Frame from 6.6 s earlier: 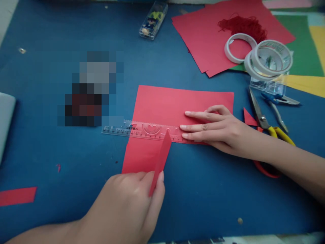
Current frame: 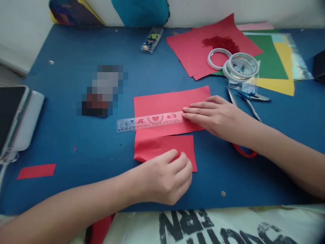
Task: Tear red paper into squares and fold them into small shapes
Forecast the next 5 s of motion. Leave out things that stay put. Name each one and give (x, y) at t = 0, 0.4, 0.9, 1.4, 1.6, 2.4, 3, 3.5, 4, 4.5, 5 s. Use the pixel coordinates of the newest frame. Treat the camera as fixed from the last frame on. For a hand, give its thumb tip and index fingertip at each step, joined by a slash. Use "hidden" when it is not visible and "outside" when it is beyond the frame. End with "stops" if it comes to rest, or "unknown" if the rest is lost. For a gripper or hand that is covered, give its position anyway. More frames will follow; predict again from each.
large red paper sheet: (169, 125) (169, 132) (171, 128) stops
clear plastic ruler: (155, 121) (150, 124) (162, 168) (163, 167) (161, 167) (160, 173) (162, 177) (163, 179) stops
left hand: (187, 180)/(186, 174) (144, 131)/(137, 125) (157, 153)/(147, 149) (160, 160)/(155, 131) (159, 160)/(155, 131) (158, 167)/(156, 137) unknown
right hand: (197, 121)/(182, 117) (192, 124)/(174, 119) (182, 140)/(187, 137) (182, 138)/(186, 137) (183, 138)/(186, 137) (183, 138)/(186, 138) (182, 137)/(186, 138) (183, 137)/(186, 138) (182, 138)/(186, 138) (183, 137)/(186, 138) (183, 141)/(186, 140)

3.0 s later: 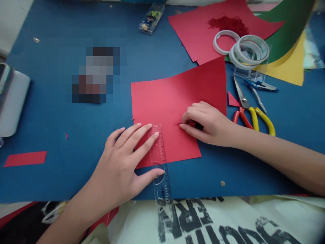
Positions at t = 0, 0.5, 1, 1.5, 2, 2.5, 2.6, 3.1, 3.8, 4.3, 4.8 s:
small red paper square: hidden hidden hidden hidden hidden hidden hidden (182, 143) (180, 144) (177, 147) (179, 145)
right hand: (183, 126)/(186, 127) (183, 126)/(187, 127) (183, 126)/(186, 127) (183, 126)/(186, 127) (183, 130)/(187, 129) (183, 129)/(187, 129) (183, 129)/(187, 130) (184, 129)/(184, 129) (187, 139)/(178, 137) (193, 152)/(180, 149) unknown

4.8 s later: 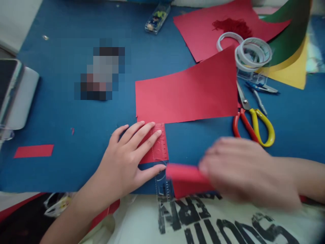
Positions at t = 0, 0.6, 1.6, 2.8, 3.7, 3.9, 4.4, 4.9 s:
large red paper sheet: (178, 102) (178, 102) (153, 139) (171, 107) (168, 106) (177, 94) (170, 94) (172, 91)
clear plastic ruler: (161, 167) (161, 167) (161, 167) (174, 133) (187, 111) (187, 111) (190, 97) (189, 92)
small red paper square: (181, 142) (184, 139) (144, 83) (135, 89) (127, 86) (141, 102) (152, 112) (155, 110)
left hand: (161, 162)/(160, 132) (184, 146)/(180, 146) (145, 91)/(147, 95) (154, 102)/(151, 102) (134, 86)/(137, 90) (137, 96)/(133, 119) (153, 116)/(137, 131) (160, 119)/(148, 139)

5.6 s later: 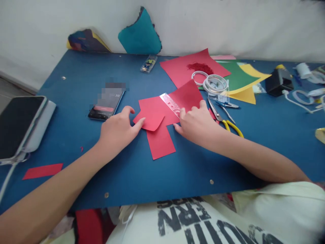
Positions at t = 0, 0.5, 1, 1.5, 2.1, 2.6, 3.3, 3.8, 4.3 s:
clear plastic ruler: (177, 110) (178, 104) (177, 116) (175, 130) (165, 133) stops
small red paper square: (150, 118) (148, 122) (148, 123) (150, 126) (150, 124) (149, 124) (149, 125) (148, 124) (149, 127)
left hand: (145, 121)/(136, 115) (145, 125)/(135, 126) (142, 123)/(135, 129) (143, 123)/(138, 131) (144, 124)/(135, 132) (147, 114)/(139, 123) (150, 113)/(150, 115) (148, 109)/(150, 113) (152, 118)/(156, 118)
right hand: (179, 122)/(184, 118) (191, 111)/(184, 111) (183, 112)/(175, 110) (174, 133)/(166, 132) (169, 133)/(163, 130) (167, 135)/(164, 130) (167, 133)/(165, 130) stops

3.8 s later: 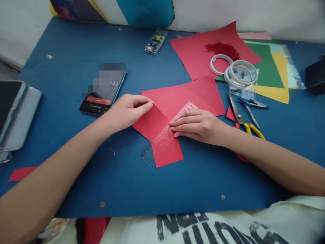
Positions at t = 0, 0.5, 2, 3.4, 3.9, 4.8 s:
left hand: (153, 105)/(155, 109) (157, 117)/(162, 116) (144, 111)/(143, 115) (153, 113)/(151, 114) (151, 117)/(160, 117) (151, 117)/(157, 117)

